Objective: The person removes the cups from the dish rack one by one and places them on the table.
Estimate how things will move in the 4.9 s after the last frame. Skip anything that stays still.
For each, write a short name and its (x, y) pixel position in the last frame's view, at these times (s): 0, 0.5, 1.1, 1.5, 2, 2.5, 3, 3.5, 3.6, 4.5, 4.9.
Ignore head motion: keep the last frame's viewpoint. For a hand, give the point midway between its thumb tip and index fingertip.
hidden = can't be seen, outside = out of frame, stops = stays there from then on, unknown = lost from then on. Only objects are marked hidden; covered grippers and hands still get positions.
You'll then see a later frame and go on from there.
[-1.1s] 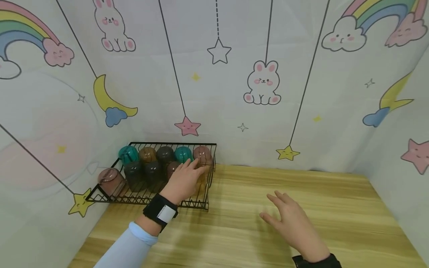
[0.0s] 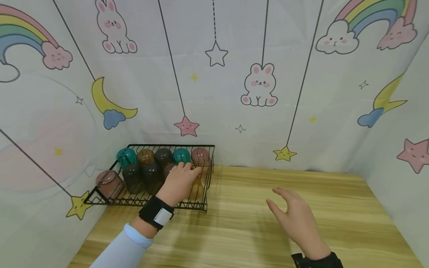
amber translucent cup: (196, 184) (186, 172) (210, 170) (233, 177) (247, 182) (251, 184) (251, 185) (257, 186) (262, 186) (328, 175) (337, 181)
left hand: (191, 176) (182, 167) (203, 170) (228, 179) (240, 183) (244, 186) (247, 188) (245, 188) (243, 187) (235, 189) (235, 193)
right hand: (264, 194) (275, 190) (278, 190) (273, 188) (261, 181) (254, 176) (249, 178) (255, 179) (259, 178) (327, 170) (334, 173)

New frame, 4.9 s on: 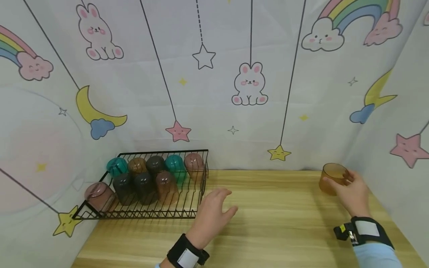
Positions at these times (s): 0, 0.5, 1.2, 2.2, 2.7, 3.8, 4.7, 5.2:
pink translucent cup: (166, 186) (166, 186) (166, 186) (166, 186) (166, 186) (173, 192) (170, 196) (175, 177)
left hand: (232, 198) (232, 199) (233, 201) (183, 172) (175, 173) (173, 181) (169, 183) (170, 171)
right hand: (331, 172) (327, 169) (328, 170) (317, 165) (262, 184) unknown

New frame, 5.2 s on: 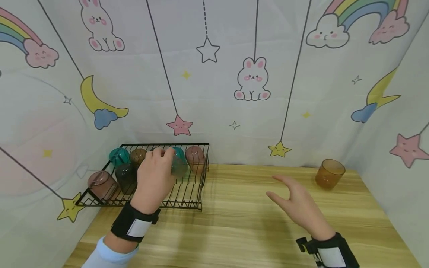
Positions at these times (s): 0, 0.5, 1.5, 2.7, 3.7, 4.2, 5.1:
pink translucent cup: (177, 165) (201, 153) (243, 176) (244, 174) (249, 180) (254, 180) (301, 168)
left hand: (171, 162) (191, 155) (236, 179) (240, 179) (247, 186) (244, 186) (230, 184)

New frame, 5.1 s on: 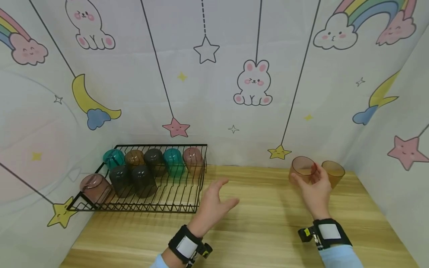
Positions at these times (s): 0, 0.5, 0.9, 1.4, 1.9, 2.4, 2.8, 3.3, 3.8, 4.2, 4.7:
dark gray translucent cup: (143, 182) (143, 182) (143, 182) (143, 182) (143, 182) (143, 182) (143, 182) (143, 182) (143, 182) (153, 189) (154, 192)
left hand: (230, 187) (231, 190) (233, 191) (234, 191) (206, 175) (166, 160) (157, 165) (157, 169) (156, 176) (150, 177) (149, 178)
right hand: (298, 167) (302, 167) (303, 168) (303, 169) (308, 164) (284, 172) (270, 186) (263, 192) (260, 193) unknown

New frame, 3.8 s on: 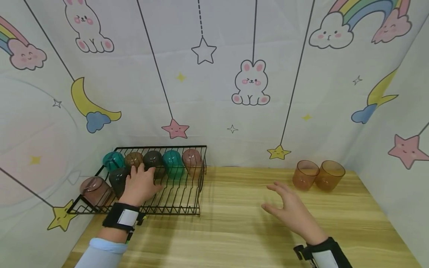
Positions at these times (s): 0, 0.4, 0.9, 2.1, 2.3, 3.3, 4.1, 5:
dark gray translucent cup: (147, 188) (148, 185) (148, 185) (177, 163) (189, 161) (239, 186) (241, 180) (249, 183)
left hand: (156, 176) (150, 177) (149, 178) (170, 163) (181, 163) (229, 188) (233, 184) (243, 187)

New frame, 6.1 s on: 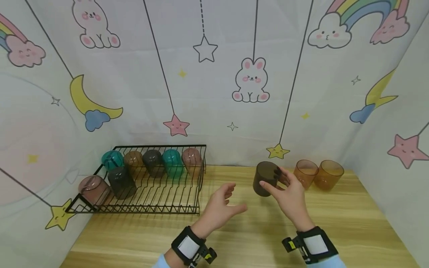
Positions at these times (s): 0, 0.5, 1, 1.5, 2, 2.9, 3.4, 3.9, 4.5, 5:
dark gray translucent cup: (266, 179) (282, 170) (281, 172) stops
left hand: (238, 192) (236, 193) (238, 196) (240, 198) (222, 187) (139, 170) (132, 178) (126, 176) (125, 176) (129, 180)
right hand: (266, 173) (279, 166) (278, 168) (280, 168) (277, 168) (259, 199) (257, 199) (255, 198) (252, 198) (251, 198)

